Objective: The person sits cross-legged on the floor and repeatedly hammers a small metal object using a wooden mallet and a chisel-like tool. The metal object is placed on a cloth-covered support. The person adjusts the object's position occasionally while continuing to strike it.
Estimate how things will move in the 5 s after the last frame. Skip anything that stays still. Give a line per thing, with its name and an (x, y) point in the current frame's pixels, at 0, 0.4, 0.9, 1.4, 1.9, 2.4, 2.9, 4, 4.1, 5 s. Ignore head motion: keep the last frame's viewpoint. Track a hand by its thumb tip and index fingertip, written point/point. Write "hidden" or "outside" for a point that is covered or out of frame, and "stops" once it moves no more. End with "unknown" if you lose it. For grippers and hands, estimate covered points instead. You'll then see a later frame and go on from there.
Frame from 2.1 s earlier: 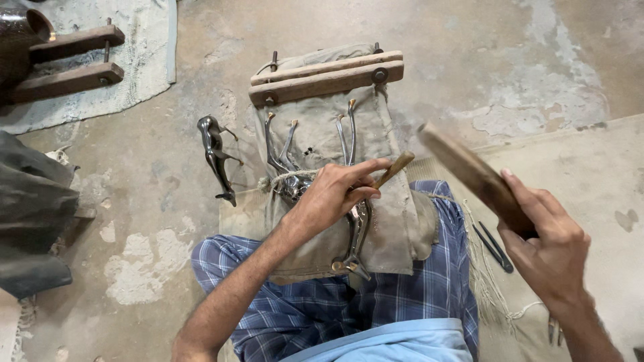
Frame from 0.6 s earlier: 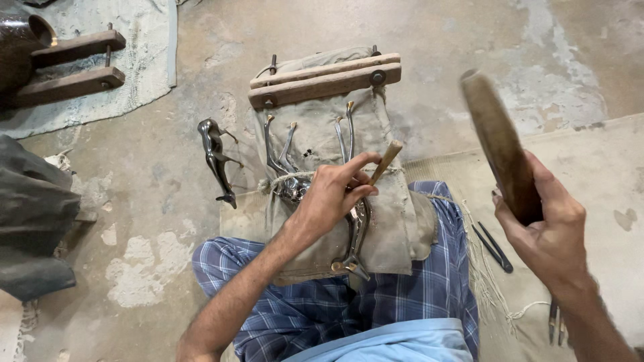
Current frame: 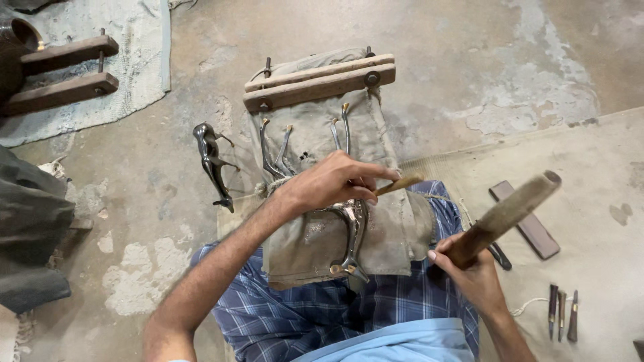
long wooden mallet stick: (497, 223) (456, 212) (459, 226) (467, 232) (489, 253) (476, 257) (458, 250) (456, 239) (486, 253) (454, 227)
slim brass-coloured chisel: (392, 187) (393, 193) (391, 193) (391, 197) (391, 203) (391, 207) (391, 207) (395, 196) (398, 199) (373, 203)
left hand: (377, 200)/(398, 173) (372, 202)/(399, 181) (371, 201)/(398, 180) (371, 202)/(397, 186) (369, 207)/(397, 193) (370, 209)/(398, 198) (370, 209)/(400, 197) (371, 204)/(401, 186) (369, 207)/(400, 191) (362, 223)/(374, 189)
right hand: (434, 253)/(441, 247) (449, 250)/(475, 218) (463, 258)/(489, 219) (466, 263)/(494, 229) (462, 269)/(493, 238) (458, 277)/(485, 243) (455, 280)/(483, 247) (455, 278)/(480, 240) (456, 274)/(486, 245) (439, 256)/(448, 232)

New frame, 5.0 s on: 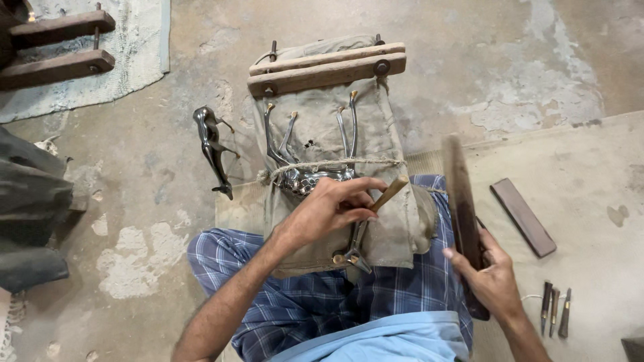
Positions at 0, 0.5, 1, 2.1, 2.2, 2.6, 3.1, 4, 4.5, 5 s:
long wooden mallet stick: (464, 223) (475, 199) (489, 192) (486, 203) (502, 187) (485, 210) (502, 184) (494, 173) (498, 164) (489, 174)
slim brass-coloured chisel: (385, 197) (385, 194) (384, 194) (387, 195) (387, 194) (387, 190) (387, 192) (382, 183) stops
left hand: (374, 217)/(387, 183) (372, 214)/(383, 181) (373, 215)/(384, 181) (374, 216)/(387, 180) (374, 216)/(386, 181) (374, 212)/(386, 176) (374, 214)/(387, 180) (372, 206)/(381, 170) stops
right hand: (447, 252)/(457, 229) (483, 238)/(490, 194) (499, 233)/(504, 179) (499, 233)/(503, 186) (498, 240)/(507, 187) (500, 242)/(494, 195) (502, 233)/(506, 184) (501, 213)/(504, 162) (501, 219)/(502, 163) (498, 221)/(494, 174)

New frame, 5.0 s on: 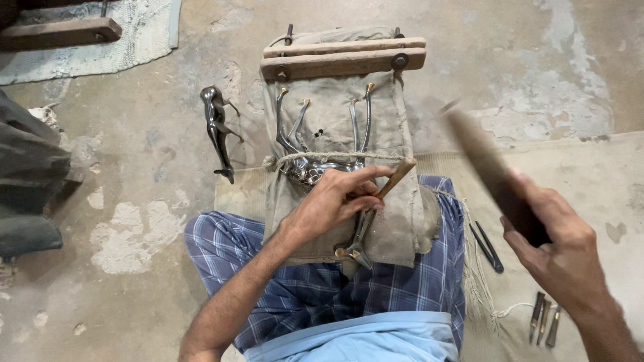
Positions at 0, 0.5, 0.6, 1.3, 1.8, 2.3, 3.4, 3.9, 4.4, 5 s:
long wooden mallet stick: (500, 181) (488, 198) (492, 187) (496, 190) (496, 185) (499, 174) (479, 140) (481, 147) (478, 146) (474, 120)
slim brass-coloured chisel: (392, 181) (393, 182) (394, 181) (395, 182) (382, 171) (380, 169) (358, 171) stops
left hand: (380, 205)/(392, 170) (380, 206)/(395, 169) (380, 206)/(396, 168) (379, 205)/(396, 171) (373, 196)/(380, 162) (372, 196)/(377, 161) (366, 193)/(353, 160) stops
right hand: (504, 229)/(506, 181) (503, 226)/(510, 180) (501, 221)/(513, 172) (504, 226)/(517, 179) (509, 216)/(504, 166) (515, 201)/(498, 150) (507, 167)/(468, 112) (505, 168)/(469, 113) (508, 164)/(465, 115) (509, 165)/(481, 107)

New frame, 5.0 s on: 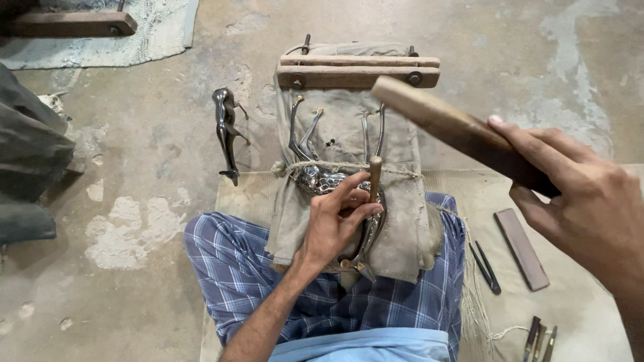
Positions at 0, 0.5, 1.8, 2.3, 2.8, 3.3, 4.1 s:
long wooden mallet stick: (487, 144) (490, 148) (487, 141) (527, 246) (512, 248) (480, 260) (479, 253)
slim brass-coloured chisel: (374, 183) (376, 182) (369, 183) (417, 202) (423, 218) (421, 230) (421, 217)
left hand: (377, 208)/(368, 173) (377, 208)/(373, 175) (376, 207)/(366, 175) (400, 219)/(421, 192) (398, 226)/(428, 208) (398, 233)/(428, 221) (400, 226)/(429, 207)
right hand: (517, 190)/(496, 132) (524, 197)/(495, 143) (525, 189)/(499, 132) (463, 267)/(479, 248) (466, 272)/(476, 268) (473, 280)/(488, 264) (478, 284)/(495, 260)

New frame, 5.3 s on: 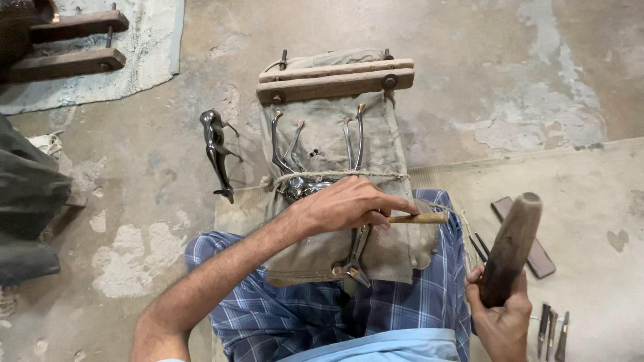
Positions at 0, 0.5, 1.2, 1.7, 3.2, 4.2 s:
long wooden mallet stick: (509, 253) (480, 255) (531, 291) (511, 247) (461, 179) (453, 150)
slim brass-coloured chisel: (413, 219) (413, 221) (311, 154) (321, 173) (345, 169) (347, 165)
left hand: (387, 228)/(418, 207) (387, 229)/(416, 209) (318, 180)/(309, 144) (320, 194)/(317, 159) (332, 186)/(347, 156) (334, 187)/(349, 153)
right hand: (471, 282)/(487, 264) (471, 288)/(489, 263) (449, 289)/(469, 285) (445, 268)/(457, 263) (453, 228)/(470, 194) (470, 191)/(460, 144)

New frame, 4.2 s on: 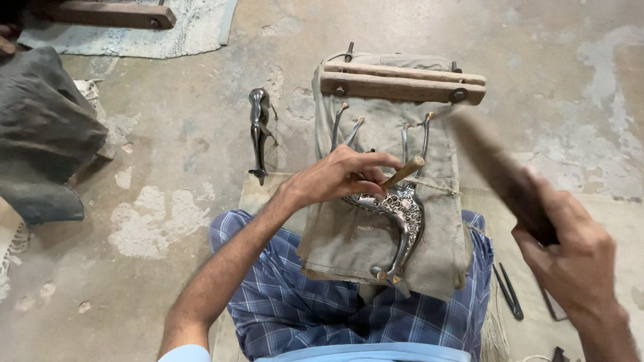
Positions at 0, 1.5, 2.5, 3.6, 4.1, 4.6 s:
long wooden mallet stick: (509, 183) (508, 191) (502, 204) (502, 200) (528, 173) (508, 183)
right hand: (516, 228)/(520, 179) (519, 235)/(529, 181) (515, 230)/(523, 176) (509, 231)/(515, 176) (520, 218)/(541, 168) (519, 217)/(532, 168)

